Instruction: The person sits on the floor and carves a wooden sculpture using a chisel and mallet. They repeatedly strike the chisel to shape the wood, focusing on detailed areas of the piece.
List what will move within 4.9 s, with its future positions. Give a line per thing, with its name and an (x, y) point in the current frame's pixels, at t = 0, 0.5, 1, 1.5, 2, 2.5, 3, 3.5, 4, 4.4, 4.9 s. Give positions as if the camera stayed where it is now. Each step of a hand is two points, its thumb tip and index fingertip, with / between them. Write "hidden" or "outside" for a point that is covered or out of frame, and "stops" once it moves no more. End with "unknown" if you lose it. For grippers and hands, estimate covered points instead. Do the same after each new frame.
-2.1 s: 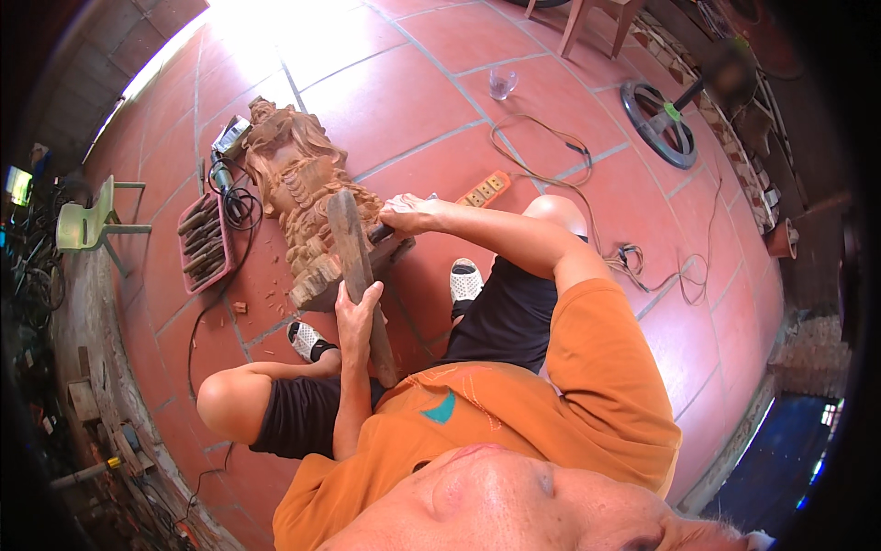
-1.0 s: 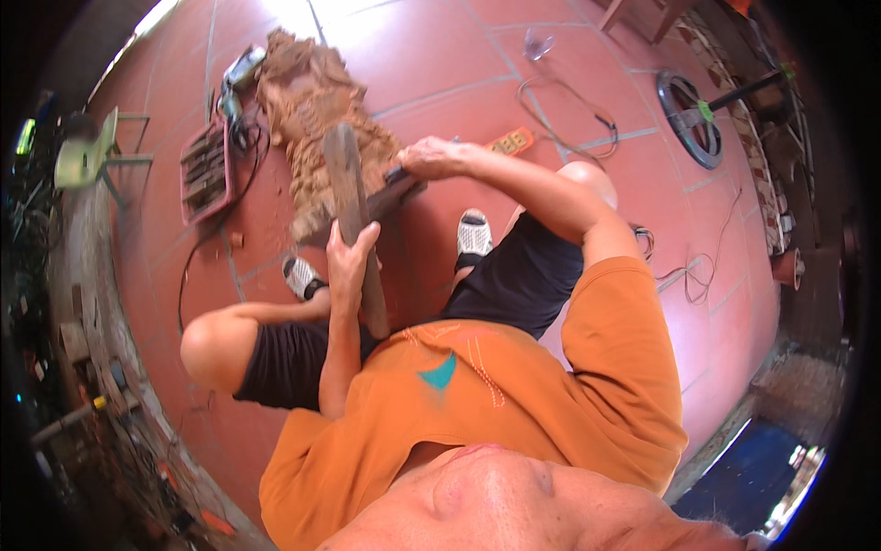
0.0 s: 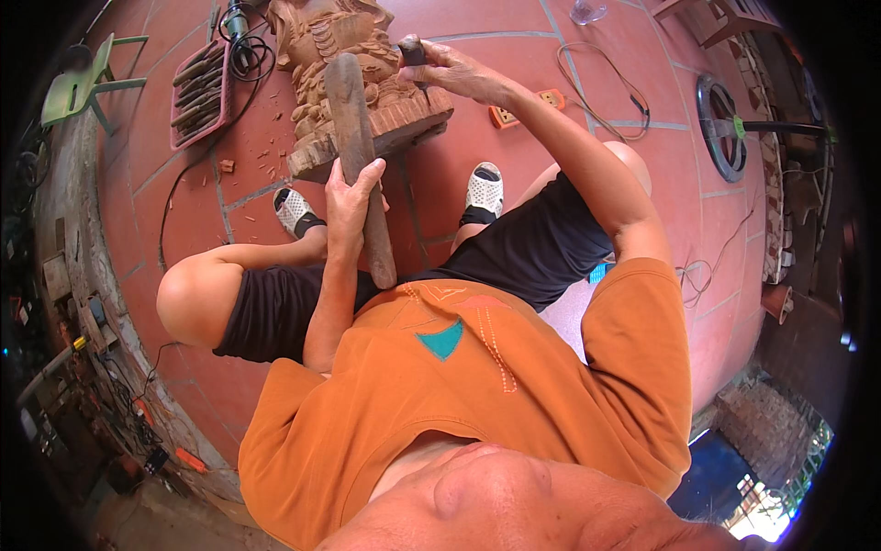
dark-handled chisel: (416, 61) (408, 79) (394, 95) (393, 96) (411, 72) (398, 99) (396, 99) (406, 91) (399, 101) stops
left hand: (381, 160)/(370, 161) (380, 161)/(366, 155) (378, 164)/(362, 154) (386, 167)/(368, 155) (371, 166)/(359, 158) (376, 164)/(357, 153) (374, 164)/(351, 149) (375, 164)/(352, 146) (388, 167)/(361, 146) (386, 166)/(372, 153) (379, 159)/(375, 162)
right hand: (400, 74)/(395, 62) (398, 95)/(385, 72) (390, 115)/(376, 82) (392, 113)/(376, 83) (407, 85)/(398, 69) (405, 111)/(385, 90) (400, 120)/(379, 93) (405, 108)/(394, 86) (407, 120)/(389, 94) stops

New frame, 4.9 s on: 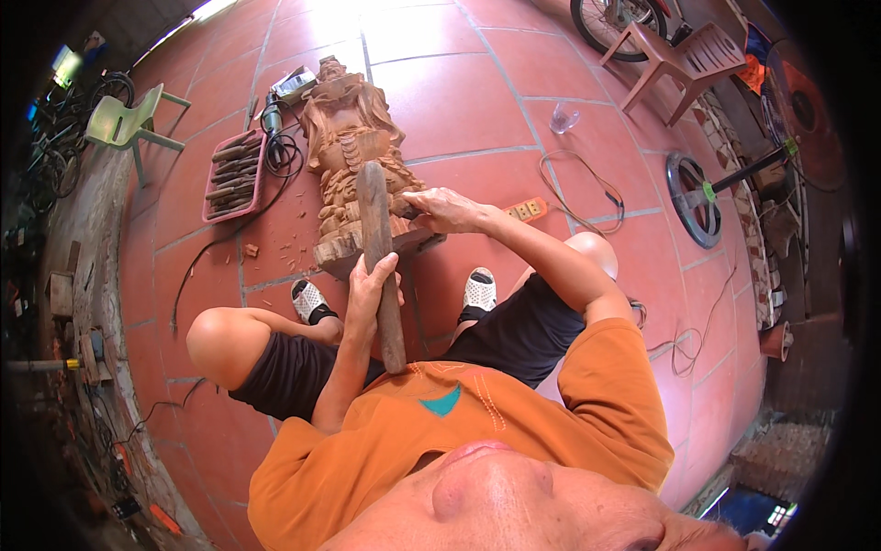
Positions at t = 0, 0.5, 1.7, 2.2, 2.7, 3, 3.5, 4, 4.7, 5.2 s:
long wooden mallet stick: (380, 260) (385, 269) (385, 272) (385, 272) (386, 272) (383, 273) (383, 275) (380, 272) (331, 249) (391, 162)
dark-handled chisel: (409, 209) (407, 210) (406, 214) (406, 213) (406, 213) (414, 204) (434, 170) (423, 184) (450, 188) (439, 189)
left hand: (394, 253)/(389, 258) (393, 254)/(391, 262) (392, 256)/(394, 262) (393, 257)/(393, 264) (393, 256)/(393, 265) (390, 257)/(389, 266) (391, 257)/(389, 266) (394, 261)/(388, 262) (351, 246)/(342, 237) (407, 179)/(399, 135)
right hand: (418, 222)/(405, 205) (417, 224)/(403, 203) (412, 227)/(403, 207) (408, 228)/(406, 210) (407, 228)/(404, 211) (417, 222)/(400, 202) (428, 179)/(422, 161) (420, 198)/(412, 178) (443, 197)/(441, 185) (427, 195)/(430, 184)

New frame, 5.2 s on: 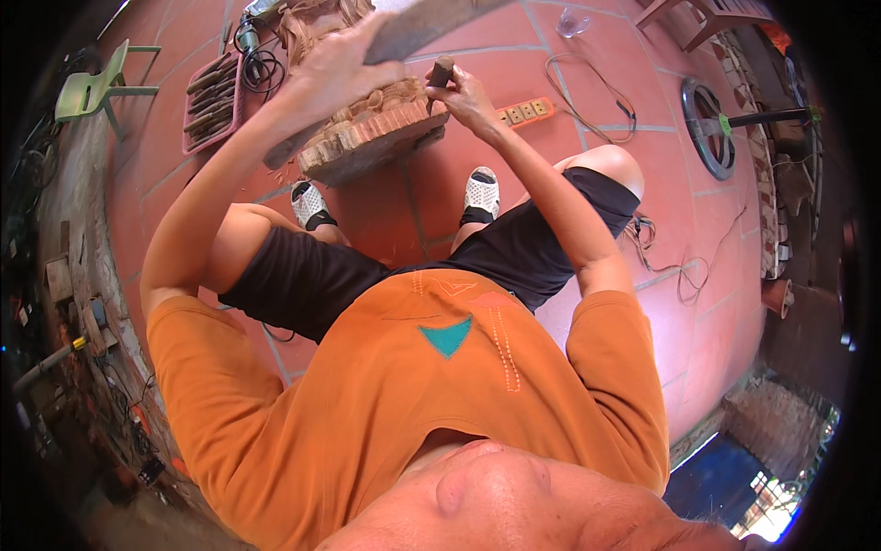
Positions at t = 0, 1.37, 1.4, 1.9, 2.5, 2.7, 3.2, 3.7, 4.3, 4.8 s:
long wooden mallet stick: (379, 48) (374, 73) (375, 74) (388, 62) (399, 55) (416, 58) (433, 54) (410, 70) (418, 85) (409, 75)
dark-handled chisel: (438, 83) (470, 96) (470, 97) (470, 94) (465, 95) (465, 96) (464, 97) (470, 95) (463, 103) (457, 95)
left hand: (398, 65)/(388, 20) (402, 86)/(392, 40) (402, 86)/(392, 38) (409, 79)/(389, 32) (432, 72)/(419, 29) (441, 79)/(429, 40) (461, 75)/(448, 37) (431, 82)/(425, 45) (429, 102)/(434, 59) (421, 91)/(419, 55)
right hand: (424, 89)/(426, 77) (468, 89)/(468, 86) (465, 90)/(465, 87) (464, 87)/(464, 83) (456, 90)/(458, 85) (454, 91)/(457, 86) (454, 89)/(456, 85) (468, 86)/(466, 84) (460, 90)/(460, 87) (440, 100)/(449, 90)

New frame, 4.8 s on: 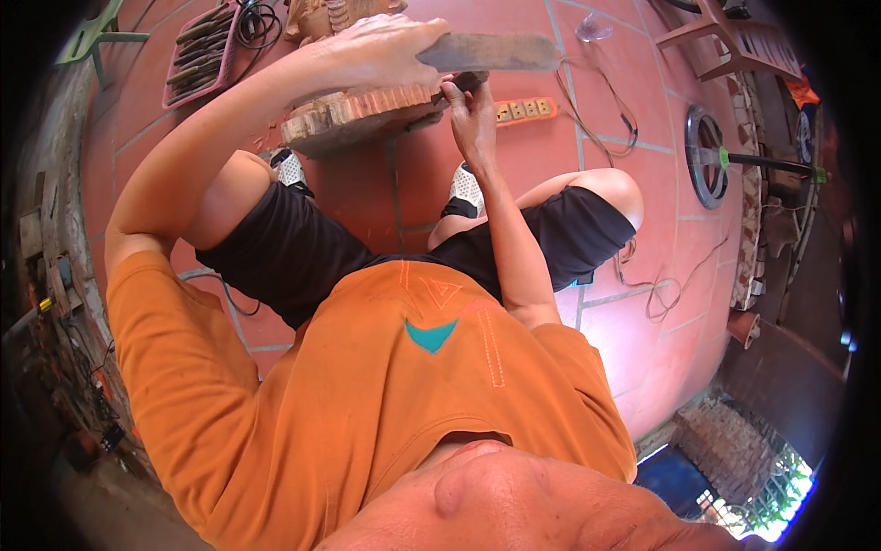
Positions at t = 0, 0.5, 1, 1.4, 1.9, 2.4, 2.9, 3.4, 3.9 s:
long wooden mallet stick: (417, 55) (395, 39) (390, 38) (420, 31) (428, 37) (413, 34) (430, 31) (435, 31) (421, 59)
dark-handled chisel: (463, 83) (485, 79) (466, 76) (460, 75) (470, 78) (474, 78) (468, 80) stops
left hand: (428, 75)/(432, 34) (423, 59)/(409, 13) (420, 59)/(410, 8) (447, 54)/(441, 6) (454, 58)/(443, 11) (437, 57)/(430, 5) (459, 57)/(457, 1) (459, 61)/(462, 5) (437, 76)/(444, 28)
right hand: (443, 85)/(455, 76) (474, 73)/(482, 68) (454, 74)/(463, 65) (445, 72)/(456, 63) (461, 69)/(468, 66) (463, 71)/(469, 67) (456, 74)/(463, 70) stops

